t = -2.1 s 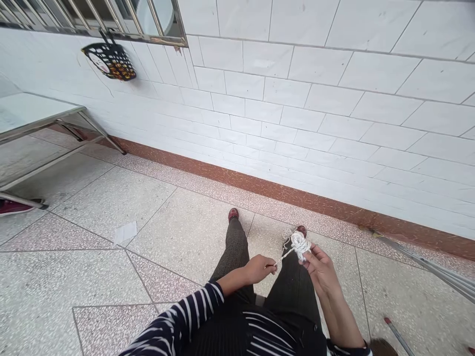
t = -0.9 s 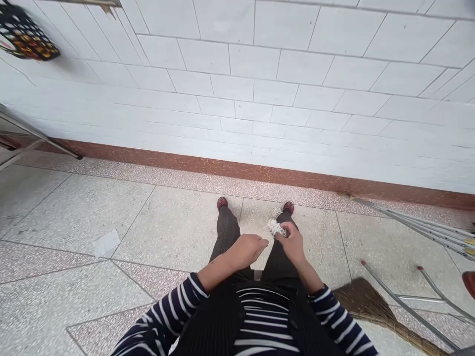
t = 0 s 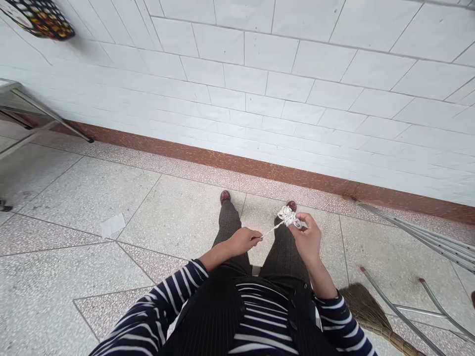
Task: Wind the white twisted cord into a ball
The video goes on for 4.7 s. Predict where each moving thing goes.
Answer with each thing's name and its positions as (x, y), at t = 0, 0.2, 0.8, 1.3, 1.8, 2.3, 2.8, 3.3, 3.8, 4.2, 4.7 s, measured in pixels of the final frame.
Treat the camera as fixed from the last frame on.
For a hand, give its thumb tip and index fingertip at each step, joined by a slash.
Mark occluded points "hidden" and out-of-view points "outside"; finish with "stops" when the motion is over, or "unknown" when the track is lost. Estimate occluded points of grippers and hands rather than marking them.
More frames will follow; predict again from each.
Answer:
ball of white twisted cord: (289, 217) (266, 246) (284, 219) (278, 225) (279, 231) (291, 218) (267, 239) (262, 247) (291, 219) (314, 222) (283, 233)
left hand: (262, 240)/(258, 247) (262, 233)/(262, 236) (273, 239)/(270, 247) (266, 236)/(260, 243) (269, 241)/(263, 246) (266, 251)/(260, 256) (260, 231)/(256, 240) (260, 236)/(256, 241) (271, 233)/(274, 231) (250, 221)/(255, 225) (285, 235)/(288, 230)
right hand: (290, 223)/(293, 217) (273, 247)/(271, 242) (285, 225)/(289, 221) (281, 231)/(278, 221) (284, 237)/(277, 228) (289, 226)/(294, 218) (267, 250)/(271, 240) (267, 252)/(266, 242) (287, 230)/(295, 219) (311, 234)/(312, 220) (282, 243)/(286, 229)

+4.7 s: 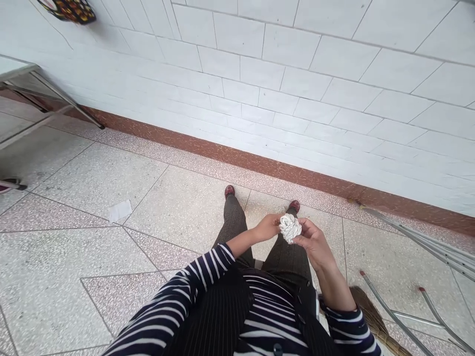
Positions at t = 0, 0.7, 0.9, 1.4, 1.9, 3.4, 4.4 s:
ball of white twisted cord: (290, 227) (299, 230) (324, 229) (326, 244) (303, 229) (297, 219) (267, 248)
left hand: (291, 230)/(295, 226) (271, 231)/(271, 237) (256, 217)/(253, 222) (236, 159)/(239, 160) (250, 151)/(255, 146) (275, 243)/(269, 248) (269, 233)/(267, 238)
right hand: (290, 236)/(294, 224) (302, 241)/(301, 222) (327, 239)/(324, 216) (330, 253)/(321, 225) (304, 240)/(305, 218) (296, 225)/(298, 216) (275, 253)/(272, 242)

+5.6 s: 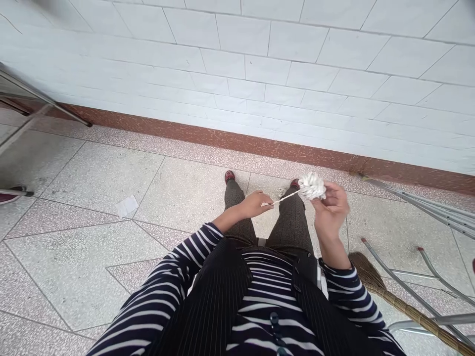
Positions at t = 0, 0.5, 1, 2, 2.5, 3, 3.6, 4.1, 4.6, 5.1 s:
ball of white twisted cord: (312, 186) (286, 199) (282, 204) (277, 217) (305, 195) (273, 209) (290, 205) (315, 211) (468, 254) (396, 226)
left hand: (274, 207)/(272, 209) (273, 196)/(266, 202) (281, 212)/(283, 210) (267, 194)/(269, 200) (274, 202)/(278, 205) (267, 200)/(270, 204) (268, 201)/(269, 206) (251, 127)/(254, 128) (224, 122)/(225, 125) (265, 133)/(263, 126)
right hand: (310, 193)/(323, 184) (295, 202)/(288, 196) (286, 210)/(287, 199) (277, 220)/(277, 206) (306, 198)/(304, 186) (277, 199)/(275, 192) (296, 212)/(294, 198) (329, 226)/(320, 199) unknown

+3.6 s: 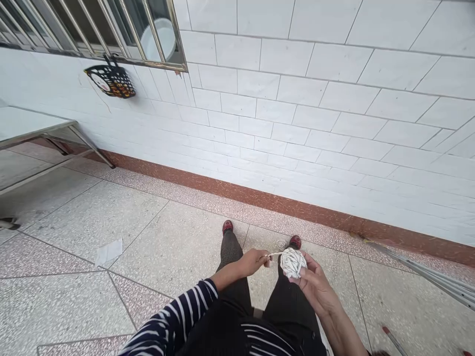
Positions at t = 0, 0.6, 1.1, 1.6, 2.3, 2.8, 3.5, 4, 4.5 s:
ball of white twisted cord: (292, 263) (317, 271) outside (397, 292) (290, 241) (286, 241) (300, 244) (272, 282) (291, 279)
left hand: (270, 257)/(271, 264) (257, 184)/(260, 185) (236, 179)/(236, 181) (269, 190)/(267, 184) (286, 242)/(288, 246) (271, 256)/(270, 261) (273, 270)/(270, 281) (264, 273)/(260, 280) (267, 264)/(266, 269)
right hand: (298, 270)/(296, 254) (329, 285)/(319, 255) unknown

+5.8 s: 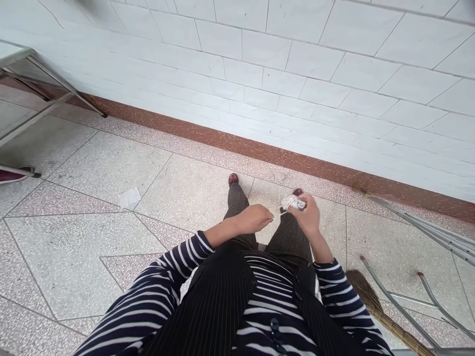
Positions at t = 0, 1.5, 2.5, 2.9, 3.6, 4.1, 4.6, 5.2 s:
ball of white twisted cord: (292, 204) (283, 223) (326, 199) (366, 191) (334, 185) (326, 186) (350, 183) (307, 186)
left hand: (271, 220)/(268, 224) (276, 208)/(278, 210) (265, 202)/(265, 202) (261, 212)/(257, 216) (270, 187)/(273, 179) (295, 196)/(295, 185) (276, 209)/(273, 217) (279, 186)/(282, 173)
right hand: (289, 208)/(297, 199) (286, 228)/(281, 210) (328, 206)/(326, 190) (368, 204)/(373, 187) (336, 193)/(343, 176) (324, 194)/(328, 178) (349, 185)/(352, 177) (306, 192)/(313, 173)

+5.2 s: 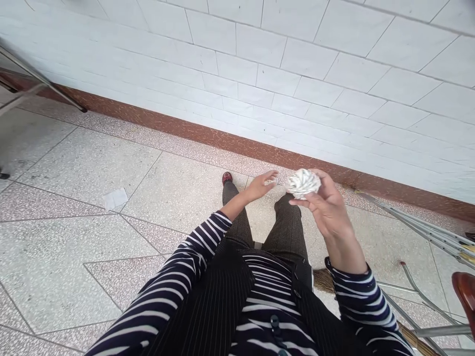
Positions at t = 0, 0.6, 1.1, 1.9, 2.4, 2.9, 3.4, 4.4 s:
ball of white twisted cord: (304, 184) (298, 182) (274, 213) (315, 207) (329, 197) (286, 190) (272, 215) (310, 199)
left hand: (275, 184)/(278, 172) (272, 218)/(267, 226) (267, 199)/(268, 204) (260, 209)/(258, 214) (254, 193)/(253, 198) (266, 213)/(261, 217) (272, 202)/(270, 207) (271, 204)/(268, 212)
right hand: (304, 190)/(310, 171) (295, 188)/(302, 177) (276, 221)/(274, 206) (318, 214)/(320, 198) (329, 206)/(335, 189) (286, 196)/(288, 184) (272, 224)/(273, 208) (309, 207)/(317, 192)

